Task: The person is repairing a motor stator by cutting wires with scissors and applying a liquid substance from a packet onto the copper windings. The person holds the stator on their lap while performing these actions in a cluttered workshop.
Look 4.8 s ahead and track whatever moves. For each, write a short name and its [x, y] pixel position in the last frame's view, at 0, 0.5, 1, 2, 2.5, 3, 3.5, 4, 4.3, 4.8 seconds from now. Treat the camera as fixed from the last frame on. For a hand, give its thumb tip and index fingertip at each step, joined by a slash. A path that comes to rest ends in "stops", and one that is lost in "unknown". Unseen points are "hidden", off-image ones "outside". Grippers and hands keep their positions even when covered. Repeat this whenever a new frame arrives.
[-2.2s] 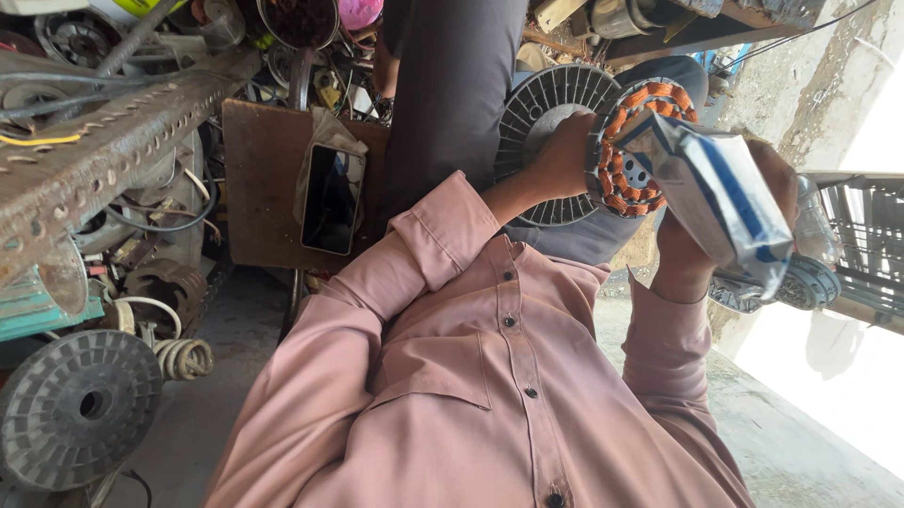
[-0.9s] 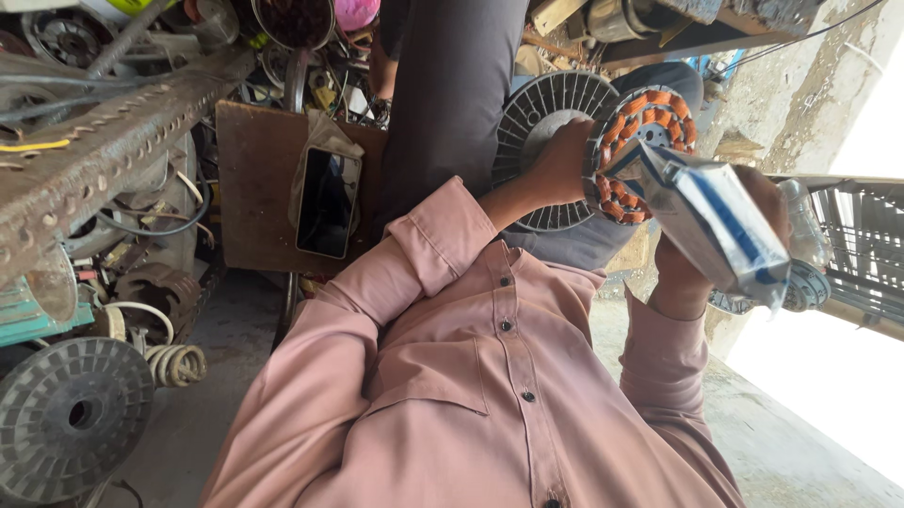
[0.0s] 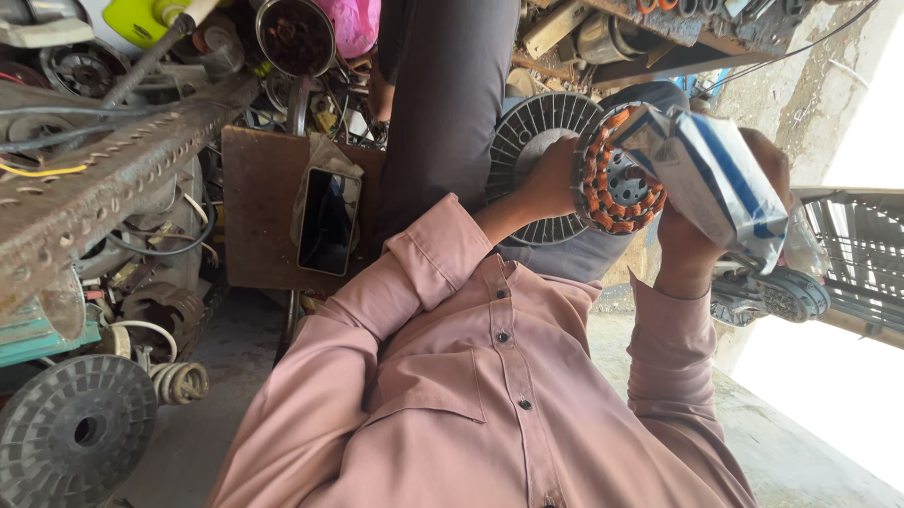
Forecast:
silver packet with blue stripe: [710, 181] [723, 144] [734, 152] [744, 162] [730, 163] [721, 169] [726, 178] [724, 179] [731, 179] [734, 202]
left hand: [601, 190]/[605, 162] [608, 195]/[602, 171] [605, 192]/[599, 171] [604, 197]/[600, 177] [606, 199]/[603, 176] [605, 198]/[599, 178] [603, 194]/[604, 173] [601, 195]/[604, 176] [600, 194]/[603, 176] [599, 193]/[597, 180]
right hand: [664, 152]/[719, 133] [695, 127]/[752, 105] [695, 137]/[749, 114] [688, 154]/[769, 130] [699, 147]/[756, 137] [707, 146]/[759, 139] [711, 153]/[753, 150] [713, 159]/[754, 154] [712, 159]/[761, 153] [719, 176]/[755, 177]

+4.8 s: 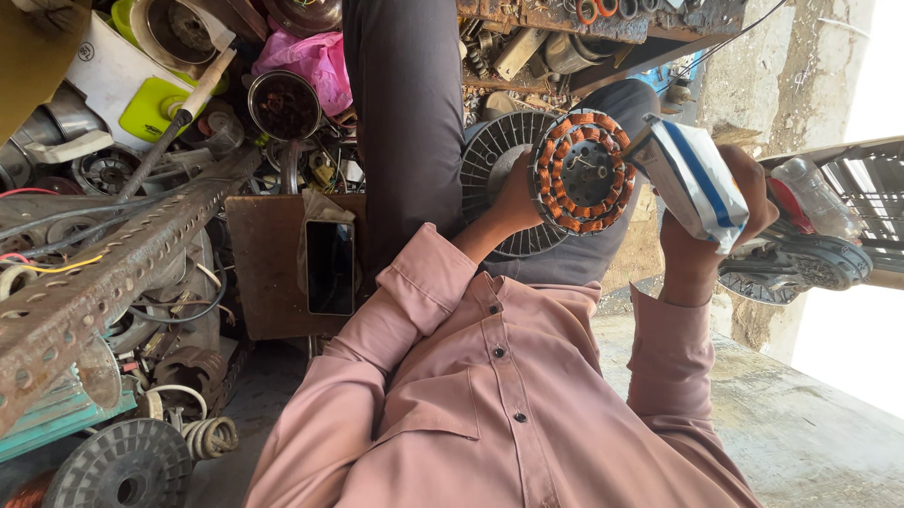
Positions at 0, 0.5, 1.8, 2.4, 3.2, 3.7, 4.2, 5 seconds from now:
silver packet with blue stripe: [694, 181] [688, 197] [695, 216] [698, 205] [691, 230] [683, 243] [672, 247] [674, 248]
left hand: [576, 193]/[571, 181] [576, 194]/[572, 183] [570, 192]/[565, 172] [563, 194]/[559, 161] [563, 187]/[563, 172] [563, 187]/[564, 169] [566, 190]/[563, 161] [570, 192]/[563, 157]
right hand: [673, 159]/[708, 153] [665, 170]/[705, 160] [667, 185]/[706, 174] [670, 181]/[714, 169] [668, 198]/[698, 191] [657, 204]/[690, 204] [649, 209]/[684, 209] [646, 211]/[689, 213]

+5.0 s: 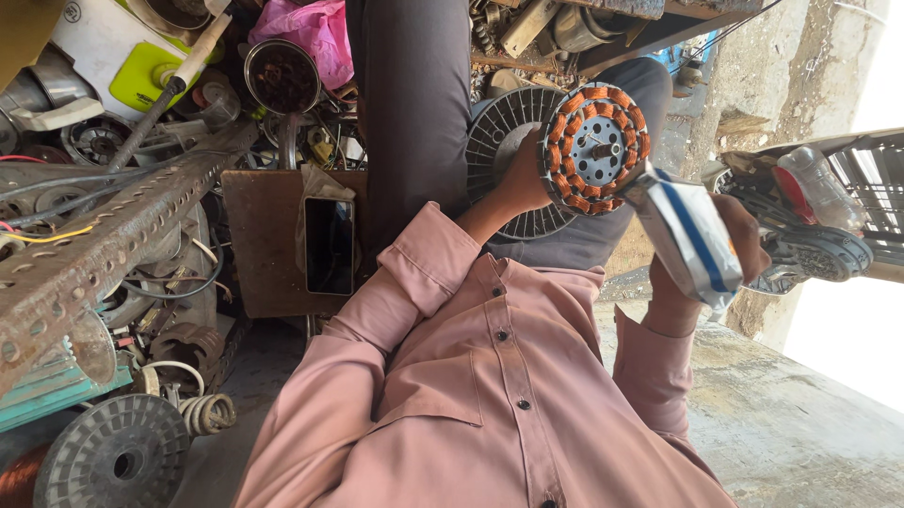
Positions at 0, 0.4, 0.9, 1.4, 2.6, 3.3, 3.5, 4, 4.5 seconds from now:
silver packet with blue stripe: [685, 233] [669, 229] [655, 226] [658, 222] [646, 196] [647, 172] [644, 181] [660, 145] [704, 99]
left hand: [577, 177]/[570, 141] [583, 174]/[579, 153] [578, 170]/[579, 151] [587, 178]/[579, 149] [585, 179]/[570, 163] [584, 183]/[571, 167] [584, 180]/[571, 163] [590, 181]/[575, 160] [572, 181]/[565, 167]
right hand: [657, 194]/[702, 196] [643, 190]/[679, 188] [638, 192]/[681, 183] [622, 190]/[670, 180] [608, 162]/[655, 151] [618, 136]/[657, 128] [614, 142]/[658, 128] [627, 117]/[672, 99] [655, 110]/[742, 97]

